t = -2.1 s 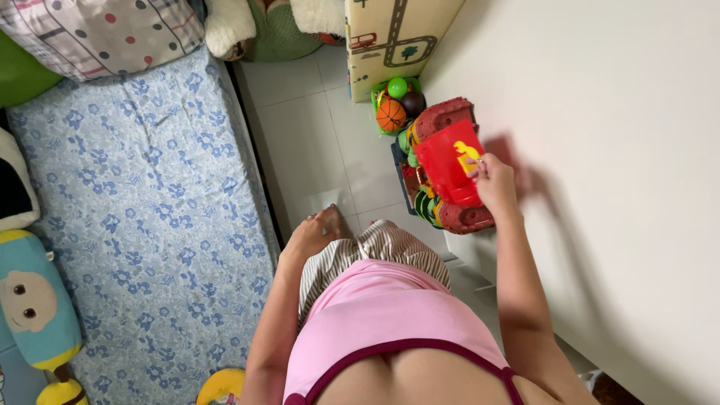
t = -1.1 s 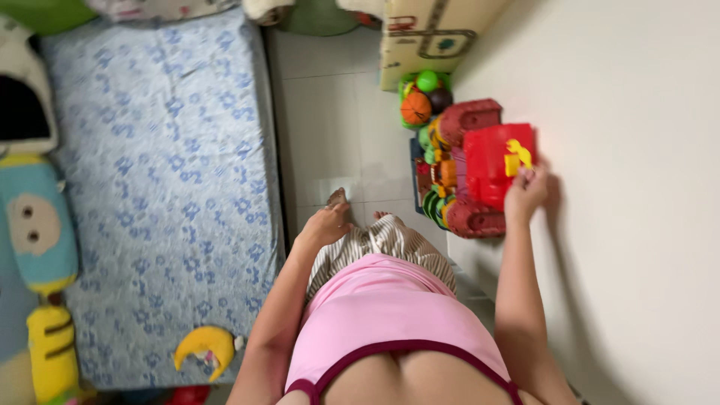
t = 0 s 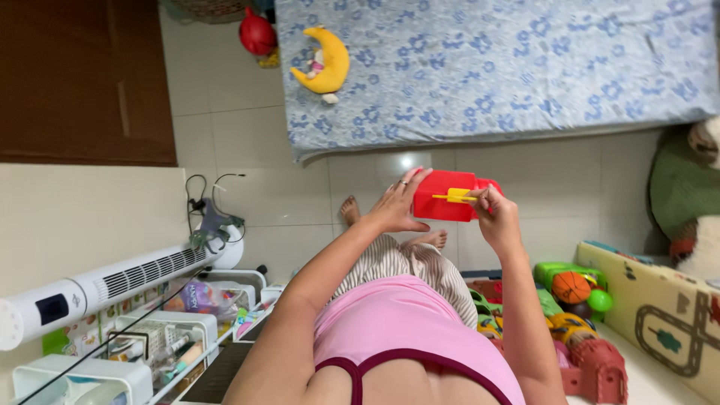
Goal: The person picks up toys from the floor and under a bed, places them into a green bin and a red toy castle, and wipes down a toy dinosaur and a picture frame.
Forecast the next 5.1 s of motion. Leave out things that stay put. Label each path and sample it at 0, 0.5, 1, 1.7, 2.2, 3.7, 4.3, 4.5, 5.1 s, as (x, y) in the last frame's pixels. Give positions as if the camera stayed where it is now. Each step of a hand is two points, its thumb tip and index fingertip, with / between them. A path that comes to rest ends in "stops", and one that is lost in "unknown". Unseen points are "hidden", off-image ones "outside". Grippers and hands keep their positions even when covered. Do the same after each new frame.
red toy case with yellow handle: (452, 196) (362, 164) (419, 163) (450, 175) (459, 170) (443, 142) hidden hidden hidden
left hand: (425, 232)/(426, 171) (351, 188)/(337, 139) (402, 174)/(401, 139) (438, 184)/(435, 158) (442, 181)/(442, 163) (428, 141)/(428, 139) (435, 131)/(432, 125) (437, 132)/(434, 124) (448, 134)/(443, 122)
right hand: (474, 200)/(488, 207) (378, 152)/(386, 150) (448, 122)/(445, 125) (483, 150)/(491, 155) (474, 177)/(481, 175) (457, 142)/(459, 134) (452, 141)/(454, 136) (457, 143)/(460, 134) (458, 147)/(457, 137)

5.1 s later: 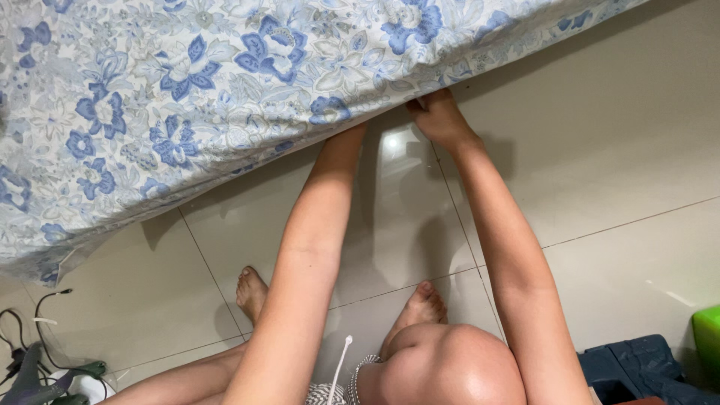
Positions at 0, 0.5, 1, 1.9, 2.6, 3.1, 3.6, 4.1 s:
yellow moon plush with doll: outside outside outside outside (170, 82) (421, 134) (428, 158) (422, 177)
left hand: (380, 83)/(356, 57) (403, 168)/(376, 118) (34, 121)/(11, 89) outside (11, 151)/(88, 58) (373, 203)/(345, 83) (387, 222)/(390, 153) (376, 219)/(377, 163)
right hand: (417, 108)/(406, 84) (396, 118)/(401, 99) (299, 222)/(315, 206) (166, 227)/(161, 214) (182, 146)/(166, 139) (404, 218)/(410, 180) (428, 197)/(442, 178) (421, 188)/(417, 172)

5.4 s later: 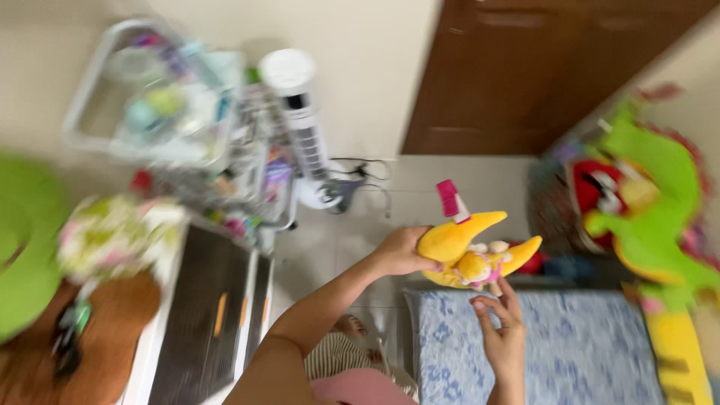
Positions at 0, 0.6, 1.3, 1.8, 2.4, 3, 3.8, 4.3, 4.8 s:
yellow moon plush with doll: (472, 250) (293, 287) outside outside (26, 276) (14, 293) stops
green pacifier: (79, 315) (79, 315) hidden hidden (56, 262) (42, 280) (36, 298) (142, 254) (258, 171)
black remote control: (66, 344) (66, 344) hidden hidden hidden (70, 339) outside (81, 331) (181, 213)
left hand: (440, 268)/(441, 237) (282, 336)/(252, 306) outside outside outside (96, 338)/(77, 358) outside (115, 356)/(130, 322) (204, 244)/(206, 225)
right hand: (476, 304)/(477, 298) (357, 304)/(352, 301) (170, 314)/(167, 309) (114, 312)/(101, 309) (113, 257)/(110, 262) (85, 282)/(82, 285) (76, 295)/(76, 298) (177, 265)/(173, 264) (276, 185)/(274, 189)

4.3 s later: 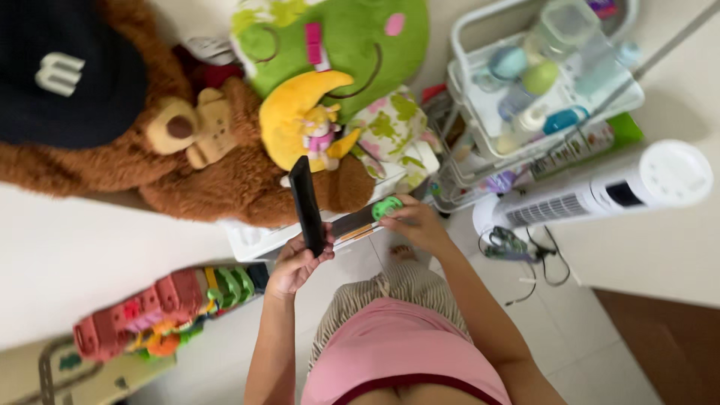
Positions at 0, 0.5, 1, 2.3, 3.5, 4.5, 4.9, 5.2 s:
green pacifier: (386, 208) (537, 257) (674, 218) (701, 199) (608, 226) (634, 180) (656, 171) (655, 165)
black remote control: (306, 205) (438, 207) (514, 122) (571, 111) (487, 166) (520, 154) stops
baby milk bottle with white collar: (521, 128) (521, 128) (521, 128) (521, 128) (521, 128) (521, 128) (523, 122) (524, 112)
left hand: (303, 253)/(326, 227) (423, 253)/(436, 230) (503, 168)/(497, 146) (563, 123)/(555, 128) (479, 173)/(471, 163) (523, 140)/(527, 124) (545, 133)/(535, 95) (555, 115)/(530, 85)
right hand: (386, 224)/(384, 219) (512, 265)/(505, 261) (604, 230)/(597, 229) (627, 233)/(618, 232) (569, 256)/(562, 256) (584, 207)/(576, 203) (596, 200)/(586, 201) (612, 190)/(601, 188)

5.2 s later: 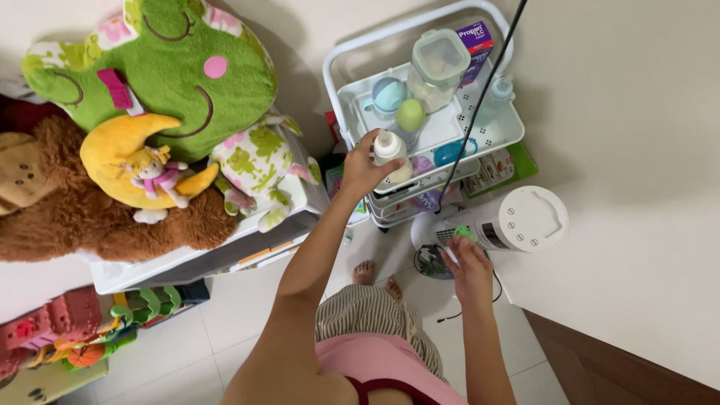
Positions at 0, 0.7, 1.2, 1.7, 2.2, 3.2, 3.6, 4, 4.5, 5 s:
baby milk bottle with white collar: (391, 155) (366, 218) (417, 253) (431, 271) (424, 287) (391, 253) (391, 255) (384, 252) (381, 261) (373, 264)
clear bottle cap with blue top: hidden hidden (348, 243) (348, 243) (348, 243) (348, 243) (352, 255) (358, 252) (379, 267) (370, 253)
left hand: (403, 166)/(383, 133) (365, 240)/(343, 194) (382, 298)/(357, 268) (354, 332)/(347, 318) (356, 333)/(351, 318) (357, 264)/(348, 252) (351, 261)/(349, 254) (362, 255)/(352, 243) (383, 268)/(378, 256) (387, 285)/(364, 273)
right hand: (466, 241)/(459, 238) (377, 216)/(363, 202) (423, 254)/(409, 251) (431, 270)/(418, 266) (422, 285)/(410, 281) (394, 256)/(388, 254) (394, 259)/(389, 258) (390, 257)/(386, 257) (387, 263)/(381, 263) (379, 259)/(368, 259)

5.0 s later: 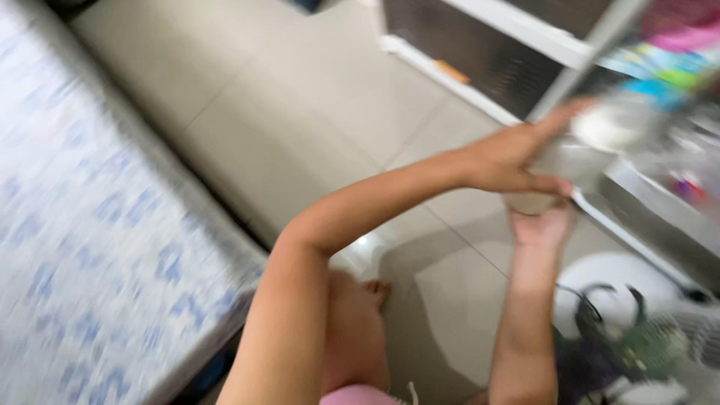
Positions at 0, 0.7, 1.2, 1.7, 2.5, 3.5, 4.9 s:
green pacifier: hidden (439, 160) (427, 165) (468, 182) (197, 231) hidden hidden
baby milk bottle with white collar: (579, 152) (96, 182) (100, 238) stops
clear bottle cap with blue top: (644, 104) (30, 165) (19, 233) stops
green and purple toy dinosaur: (624, 354) (624, 354) (624, 354) (624, 354) (624, 354) (606, 353) hidden
left hand: (576, 194)/(602, 94) (137, 181)/(76, 176) (114, 227)/(6, 268) (413, 170)/(417, 158) (169, 254)/(165, 247) (667, 362)/(715, 385) unknown
right hand: (564, 181)/(546, 160) (447, 169)/(443, 178) (436, 175)/(426, 182) (476, 196)/(462, 203) (374, 238)/(372, 238) outside unknown

